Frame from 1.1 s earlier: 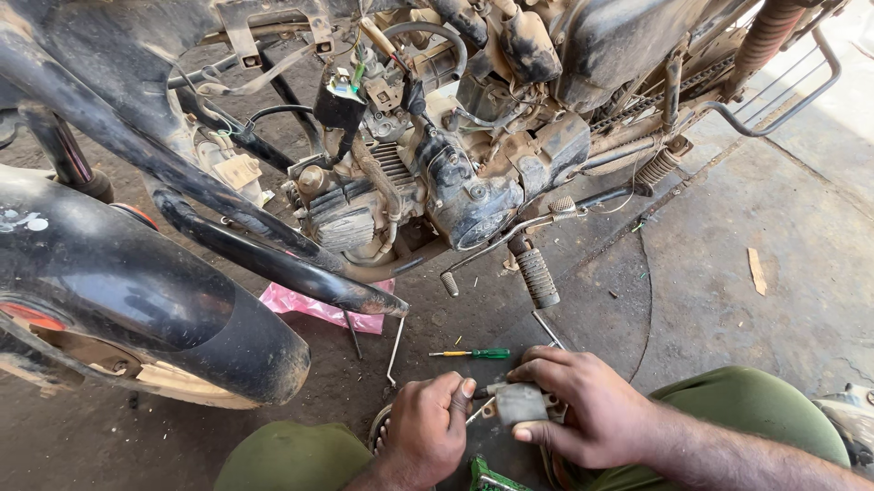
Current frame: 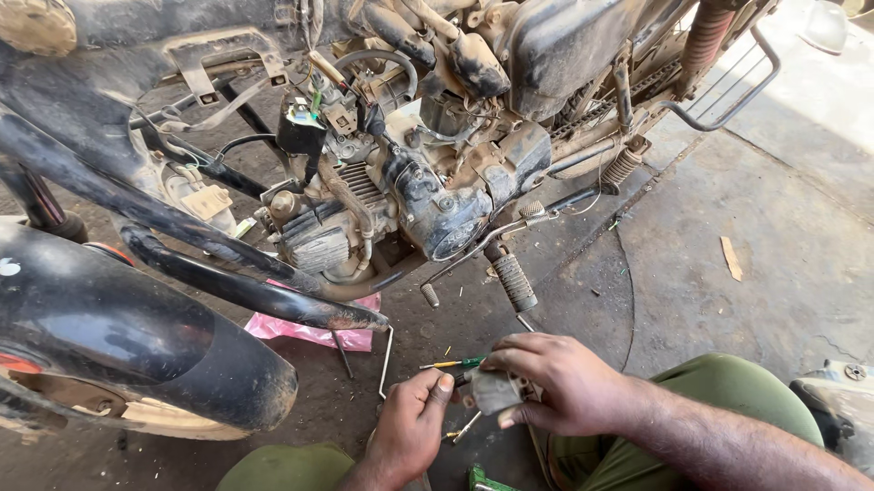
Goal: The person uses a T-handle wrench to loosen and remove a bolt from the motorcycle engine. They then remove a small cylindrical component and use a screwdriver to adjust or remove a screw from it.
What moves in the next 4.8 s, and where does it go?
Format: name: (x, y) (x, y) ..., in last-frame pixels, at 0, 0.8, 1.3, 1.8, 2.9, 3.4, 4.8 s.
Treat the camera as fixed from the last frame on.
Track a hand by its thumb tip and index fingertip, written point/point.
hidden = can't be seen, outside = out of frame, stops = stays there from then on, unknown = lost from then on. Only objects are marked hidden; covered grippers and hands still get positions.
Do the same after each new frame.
grey ignition coil with black lead: (497, 391) (516, 407) (507, 372) (472, 390) (474, 405) (468, 394) (495, 411)
left hand: (449, 378)/(451, 392) (460, 415)/(453, 416) (464, 407)/(456, 413) (458, 400)/(463, 412) (437, 395)/(427, 400) (436, 388)/(433, 404) (437, 400)/(434, 407)
right hand: (508, 424)/(489, 362) (523, 439)/(501, 385) (501, 378)/(498, 378) (494, 425)/(466, 390) (471, 404)/(468, 397) (490, 412)/(469, 367) (511, 449)/(487, 372)

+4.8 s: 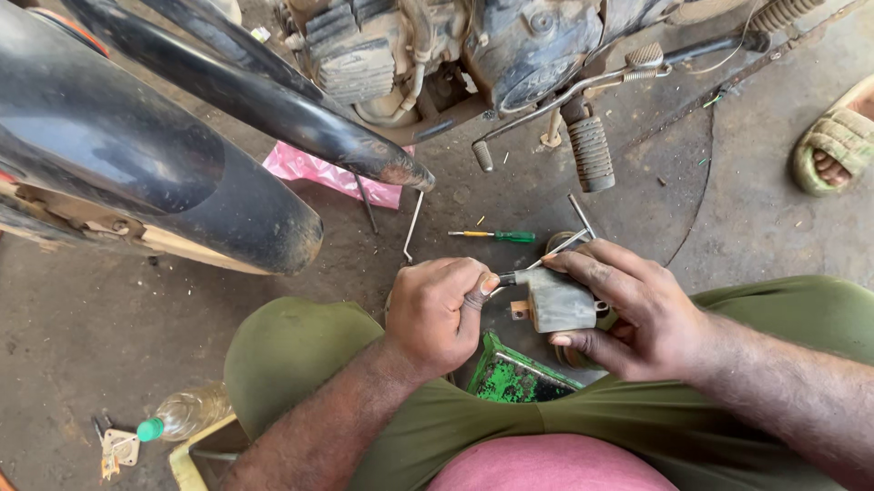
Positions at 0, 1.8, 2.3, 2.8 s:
right hand: (565, 340)/(557, 256) (516, 236)/(504, 220) (563, 189)/(537, 177) (523, 275)/(517, 226)

